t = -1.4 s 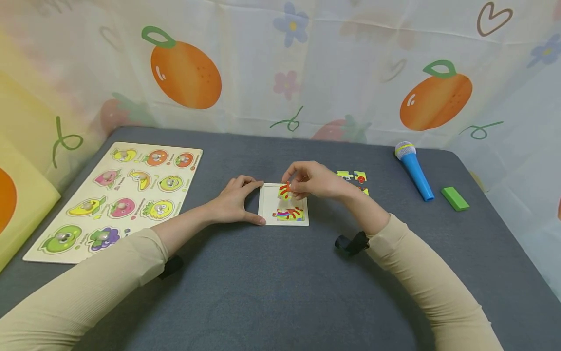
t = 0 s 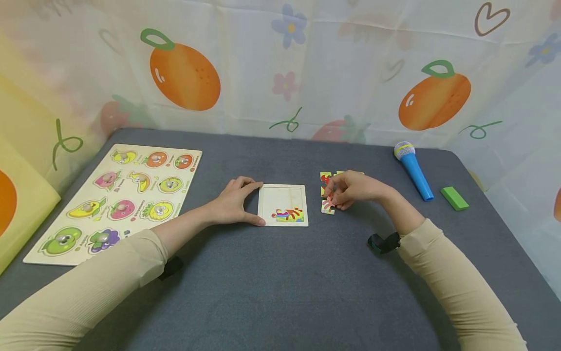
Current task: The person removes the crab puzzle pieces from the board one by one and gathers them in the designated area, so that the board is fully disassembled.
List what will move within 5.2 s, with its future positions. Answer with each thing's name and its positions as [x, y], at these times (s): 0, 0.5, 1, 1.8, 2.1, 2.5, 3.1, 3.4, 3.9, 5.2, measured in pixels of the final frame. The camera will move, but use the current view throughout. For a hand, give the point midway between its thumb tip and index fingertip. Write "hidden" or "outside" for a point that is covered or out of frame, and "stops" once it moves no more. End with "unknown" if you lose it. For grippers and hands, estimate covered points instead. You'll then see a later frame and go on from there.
right hand: [324, 201] [324, 202] [324, 199] [292, 205] [283, 211] [279, 216] [279, 218] [279, 218] [278, 217] [276, 208]

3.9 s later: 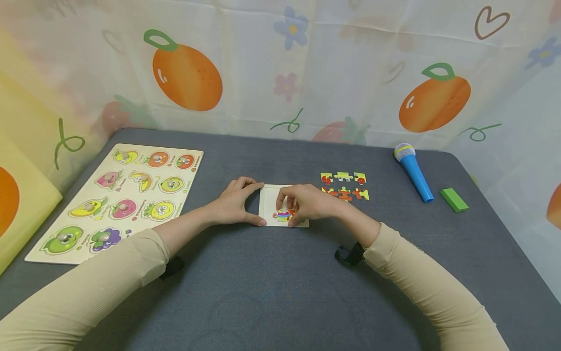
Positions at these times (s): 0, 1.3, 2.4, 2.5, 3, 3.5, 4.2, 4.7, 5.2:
crab puzzle piece with rainbow stripes: [283, 215] [283, 213] [320, 194] [326, 196] [347, 203] [348, 210] stops
right hand: [279, 218] [277, 208] [315, 187] [321, 188] [341, 197] [344, 204] [344, 206] [336, 197] [311, 201]

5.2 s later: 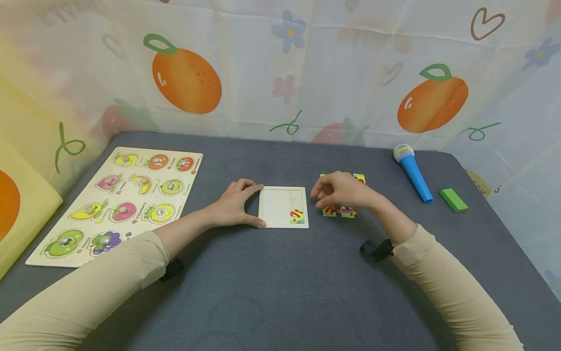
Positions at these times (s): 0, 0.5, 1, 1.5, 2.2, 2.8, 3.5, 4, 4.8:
crab puzzle piece with legs and blue corner: [297, 216] [297, 216] [298, 216] [297, 216] [298, 215] [299, 215] [317, 200] [347, 196] [366, 207]
right hand: [310, 202] [295, 212] [294, 215] [294, 216] [295, 214] [294, 208] [314, 193] [344, 189] [362, 199]

